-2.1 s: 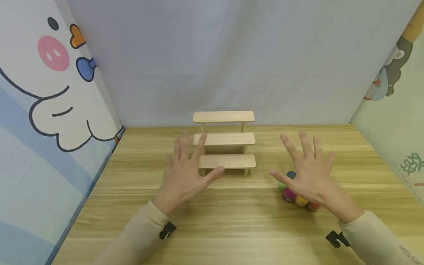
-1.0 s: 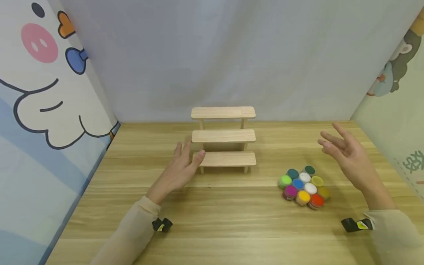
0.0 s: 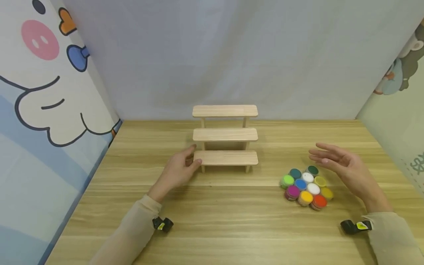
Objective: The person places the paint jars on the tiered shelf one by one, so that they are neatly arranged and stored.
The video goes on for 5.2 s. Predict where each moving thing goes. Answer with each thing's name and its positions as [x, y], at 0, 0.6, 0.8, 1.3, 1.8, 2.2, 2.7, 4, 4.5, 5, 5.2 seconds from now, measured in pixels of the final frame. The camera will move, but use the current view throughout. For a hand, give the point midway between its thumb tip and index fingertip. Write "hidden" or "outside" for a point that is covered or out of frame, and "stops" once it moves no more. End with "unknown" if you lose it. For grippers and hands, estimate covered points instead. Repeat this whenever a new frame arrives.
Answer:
dark green paint jar: [313, 171] [313, 171] [313, 171] [313, 171] [313, 171] [313, 171] [313, 170] [315, 167] [314, 151] [298, 132] [289, 119]
right hand: [309, 152] [307, 158] [307, 161] [305, 166] [304, 167] [303, 168] [304, 167] [305, 164] [305, 150] [289, 130] [279, 118]

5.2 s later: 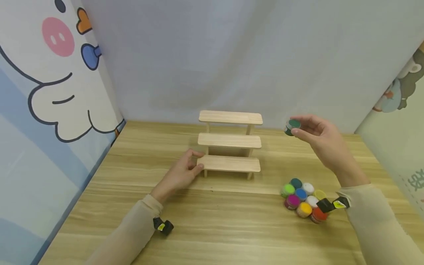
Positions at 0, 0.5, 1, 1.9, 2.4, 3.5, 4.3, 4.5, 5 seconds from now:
dark green paint jar: [293, 127] [264, 113] [244, 112] [217, 108] [209, 109] stops
right hand: [284, 126] [257, 113] [237, 112] [212, 108] [204, 109] [203, 108] [216, 98] [222, 95] [247, 84]

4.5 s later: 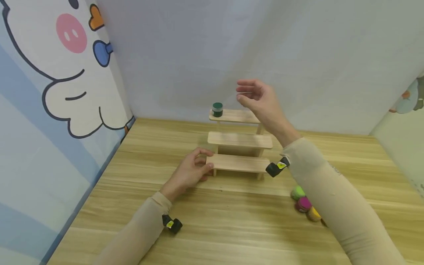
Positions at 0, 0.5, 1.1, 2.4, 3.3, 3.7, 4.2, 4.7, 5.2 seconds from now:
right hand: [233, 93] [260, 83] [291, 82] [344, 101] [358, 137] [353, 154] [348, 173] [339, 187] [336, 192]

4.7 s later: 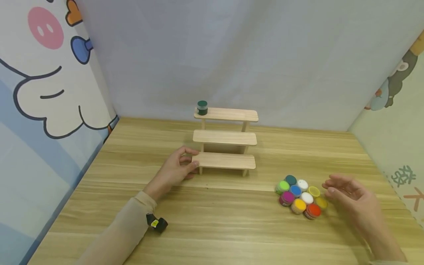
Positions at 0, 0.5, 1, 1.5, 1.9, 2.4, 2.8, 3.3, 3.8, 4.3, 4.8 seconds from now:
ochre yellow paint jar: [321, 203] [321, 203] [321, 203] [321, 203] [321, 203] [322, 204] [327, 201] [338, 181] [331, 151] [312, 129] [287, 110]
right hand: [319, 181] [316, 185] [315, 190] [314, 197] [312, 200] [313, 200] [318, 197] [329, 178] [321, 150] [303, 128] [279, 111]

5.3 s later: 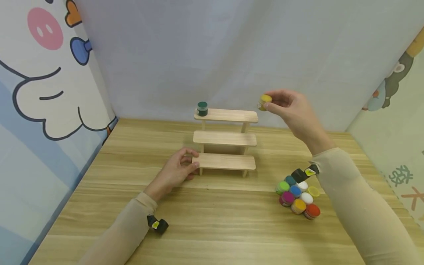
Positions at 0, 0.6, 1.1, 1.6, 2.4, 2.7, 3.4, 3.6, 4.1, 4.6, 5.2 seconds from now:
ochre yellow paint jar: [265, 102] [241, 99] [227, 102] [220, 107] stops
right hand: [258, 104] [236, 101] [223, 103] [216, 108] [215, 109] [215, 108] [218, 104] [222, 101] [236, 96] [263, 97] [296, 101]

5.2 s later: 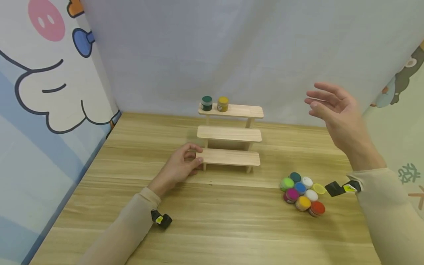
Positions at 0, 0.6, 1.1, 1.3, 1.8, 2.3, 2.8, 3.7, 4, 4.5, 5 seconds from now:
right hand: [304, 97] [332, 114] [341, 131] [339, 137] [332, 153] [324, 165] [318, 172] [312, 180] [310, 182] [309, 185] [308, 187]

